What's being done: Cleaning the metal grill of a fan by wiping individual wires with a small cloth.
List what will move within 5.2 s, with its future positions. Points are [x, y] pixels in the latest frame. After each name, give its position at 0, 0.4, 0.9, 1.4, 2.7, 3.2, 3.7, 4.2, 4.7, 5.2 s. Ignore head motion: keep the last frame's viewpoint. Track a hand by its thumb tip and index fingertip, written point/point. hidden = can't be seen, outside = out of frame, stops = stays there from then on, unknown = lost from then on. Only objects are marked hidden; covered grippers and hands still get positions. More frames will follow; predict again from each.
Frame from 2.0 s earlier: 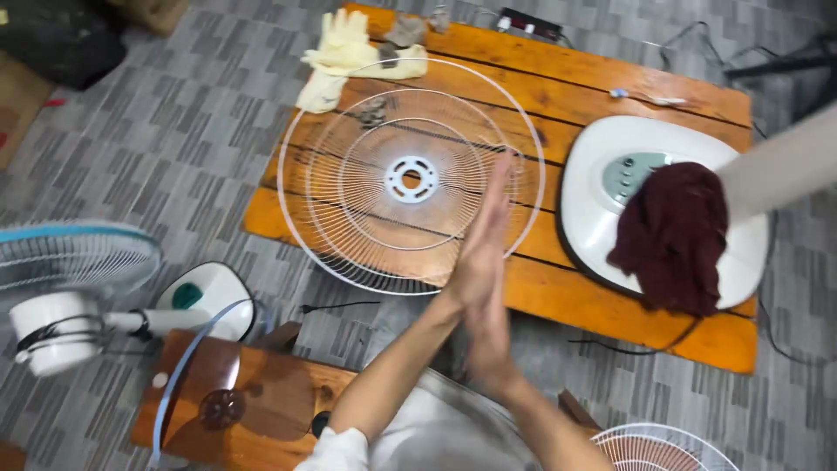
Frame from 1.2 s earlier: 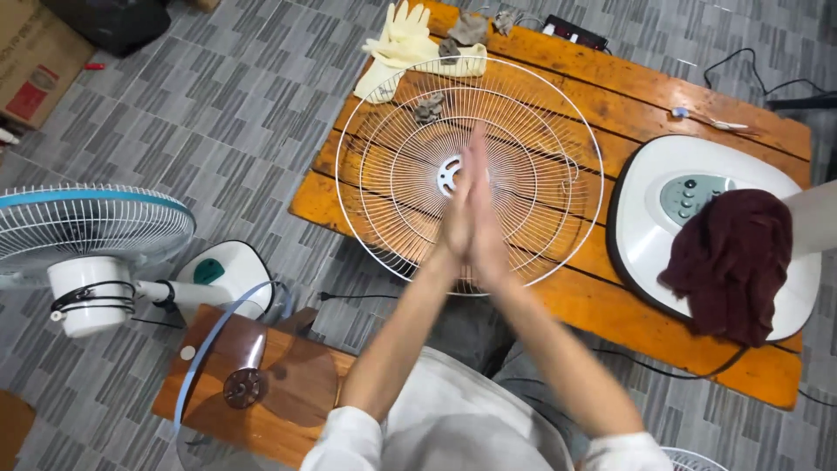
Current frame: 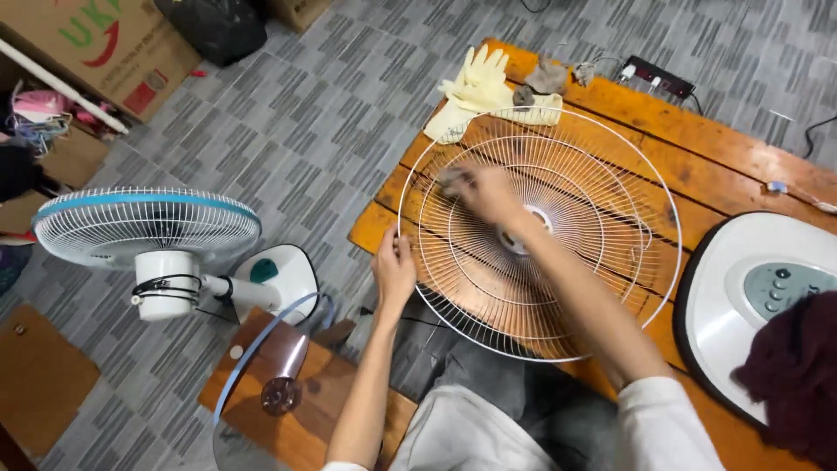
small grey cleaning cloth: [452, 182] [441, 197] [430, 192] [501, 204] [614, 192] [560, 200] [582, 207] [634, 164] [625, 158] [519, 152]
left hand: [406, 237]/[402, 223] [409, 238]/[406, 222] [407, 237]/[406, 221] [415, 237]/[411, 219] [563, 248]/[551, 198] [561, 250]/[550, 202] [562, 249]/[551, 200] [558, 249]/[553, 204] [560, 249]/[555, 203] [556, 247]/[549, 210]
right hand: [449, 187]/[444, 176] [450, 212]/[449, 203] [426, 204]/[426, 203] [508, 214]/[506, 201] [602, 203]/[599, 202] [571, 201]/[563, 195] [587, 230]/[576, 217] [608, 187]/[613, 181] [607, 176]/[612, 167] [525, 163]/[520, 155]

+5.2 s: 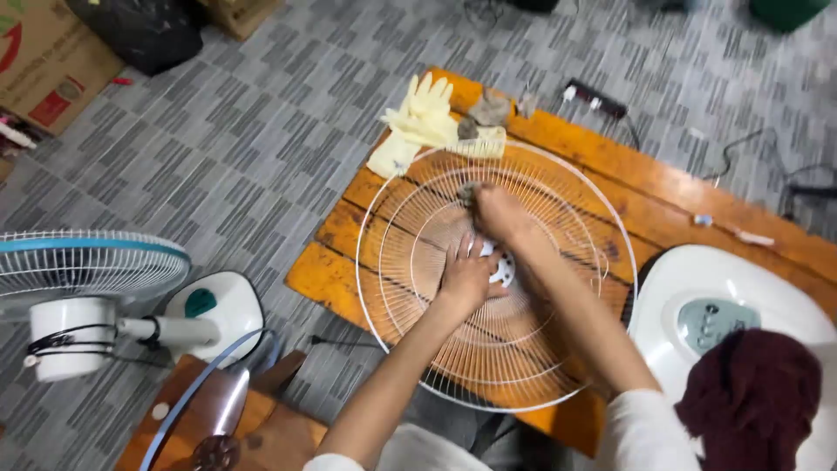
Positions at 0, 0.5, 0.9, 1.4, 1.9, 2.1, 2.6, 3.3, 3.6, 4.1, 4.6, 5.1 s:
small grey cleaning cloth: [468, 196] [433, 198] [421, 197] [425, 201] [435, 211] [424, 192] [440, 204] [449, 199] [450, 202] [449, 199] [461, 205] [463, 198]
right hand: [474, 207]/[469, 198] [442, 212]/[437, 209] [433, 208]/[424, 205] [430, 207]/[425, 205] [441, 218]/[434, 212] [438, 209]/[432, 205] [449, 210]/[443, 203] [446, 204]/[443, 203] [453, 205]/[446, 204] [456, 203]/[451, 204] [465, 197]/[458, 196] [466, 198]/[462, 198]

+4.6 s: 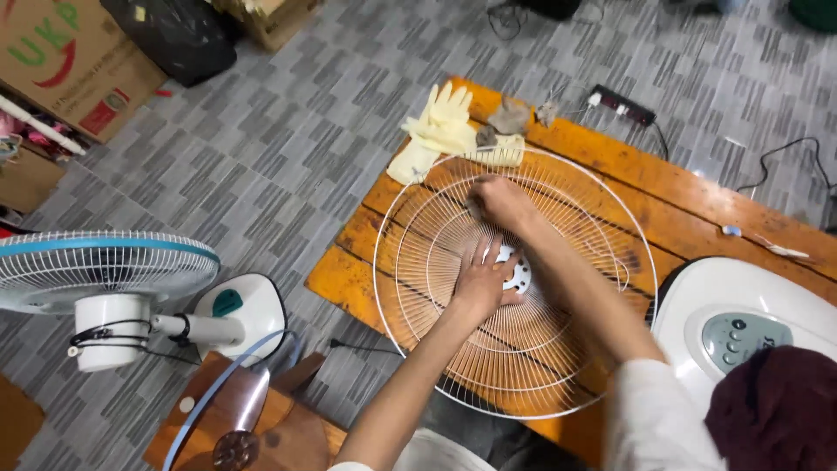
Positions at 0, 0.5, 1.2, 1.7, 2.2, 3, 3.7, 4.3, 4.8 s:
small grey cleaning cloth: [475, 204] [476, 196] [478, 189] [481, 212] [505, 168] [486, 207] [467, 226] [507, 204] [492, 185]
right hand: [478, 195]/[472, 194] [479, 197]/[476, 197] [486, 197]/[479, 193] [482, 210]/[477, 213] [504, 181]/[498, 174] [489, 219]/[488, 220] [473, 230]/[473, 236] [507, 212]/[500, 206] [500, 192]/[496, 190]

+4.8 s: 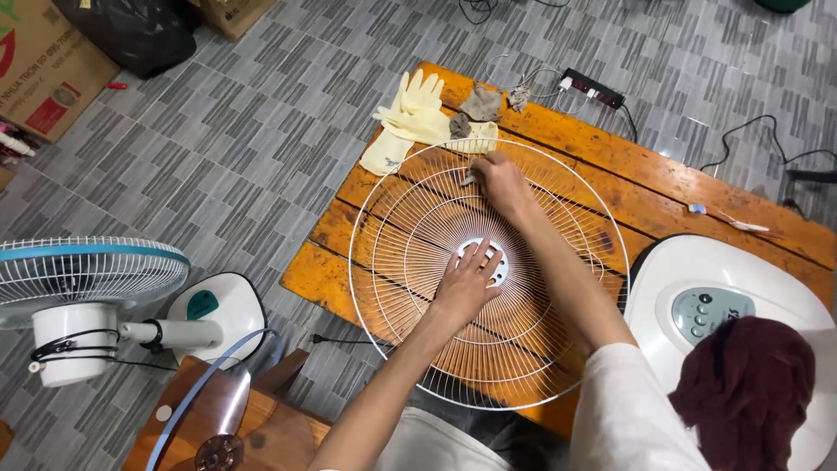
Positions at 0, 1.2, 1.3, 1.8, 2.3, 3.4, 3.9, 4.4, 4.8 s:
small grey cleaning cloth: [471, 177] [452, 185] [453, 193] [452, 173] [458, 201] [535, 220] [545, 311] [402, 271] [417, 307]
left hand: [502, 291]/[501, 254] [500, 293]/[502, 255] [500, 293]/[502, 255] [502, 293]/[502, 256] [503, 291]/[502, 254] [502, 291]/[502, 255] [504, 288]/[503, 252] [369, 234]/[348, 215] [368, 248]/[360, 260]
right hand: [479, 183]/[475, 181] [459, 188]/[454, 188] [463, 196]/[458, 197] [460, 187]/[454, 190] [473, 200]/[467, 199] [539, 223]/[535, 222] [548, 316]/[543, 313] [404, 268]/[402, 264] [424, 316]/[424, 320]

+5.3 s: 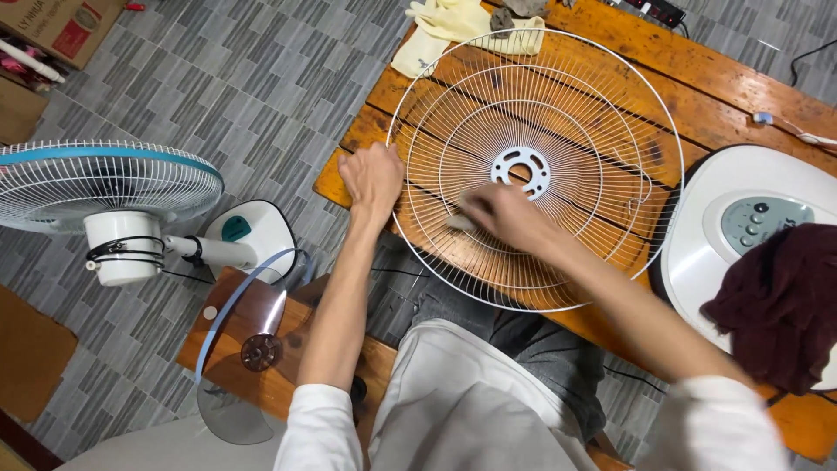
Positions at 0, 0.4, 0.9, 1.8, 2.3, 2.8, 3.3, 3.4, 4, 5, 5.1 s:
small grey cleaning cloth: [460, 220] [503, 255] [587, 221] [605, 174] [554, 230] [577, 261] [574, 260] [559, 247] [554, 254] [547, 246] [557, 271]
left hand: [399, 149]/[392, 166] [400, 145]/[391, 166] [403, 145]/[391, 163] [554, 164]/[545, 129] stops
right hand: [464, 222]/[467, 222] [507, 258]/[503, 262] [596, 221]/[592, 215] [604, 189]/[601, 186] [572, 237]/[570, 233] [580, 259]/[577, 264] [576, 267]/[574, 264] [573, 260]/[571, 257] [556, 259]/[568, 265] [557, 262]/[562, 271] [564, 266]/[568, 277]

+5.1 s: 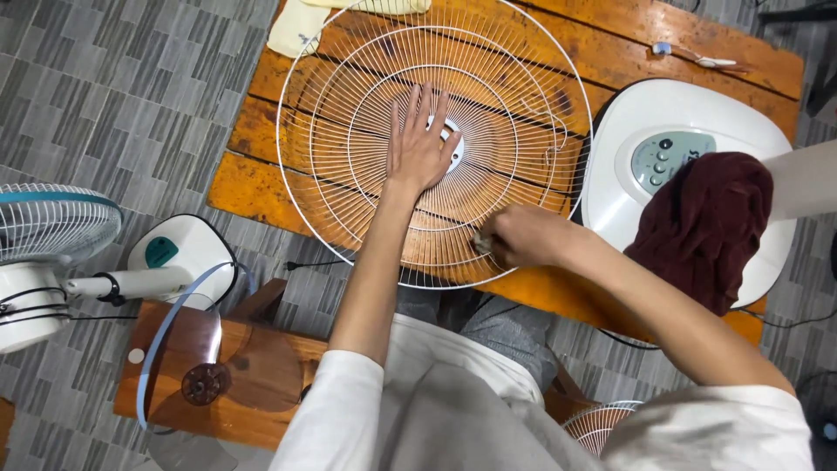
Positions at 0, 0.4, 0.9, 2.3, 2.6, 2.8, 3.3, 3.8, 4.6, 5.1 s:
small grey cleaning cloth: [483, 243] [477, 248] [472, 242] [467, 241] [453, 231] [451, 230] [457, 243] [446, 240] [452, 247] [445, 231]
right hand: [488, 237]/[494, 247] [469, 239]/[483, 246] [467, 232]/[482, 244] [464, 236]/[476, 247] [459, 235]/[465, 249] [452, 235]/[468, 245] [459, 240]/[468, 250] [451, 241]/[451, 238] [457, 249]/[459, 246] [445, 240]/[447, 239]

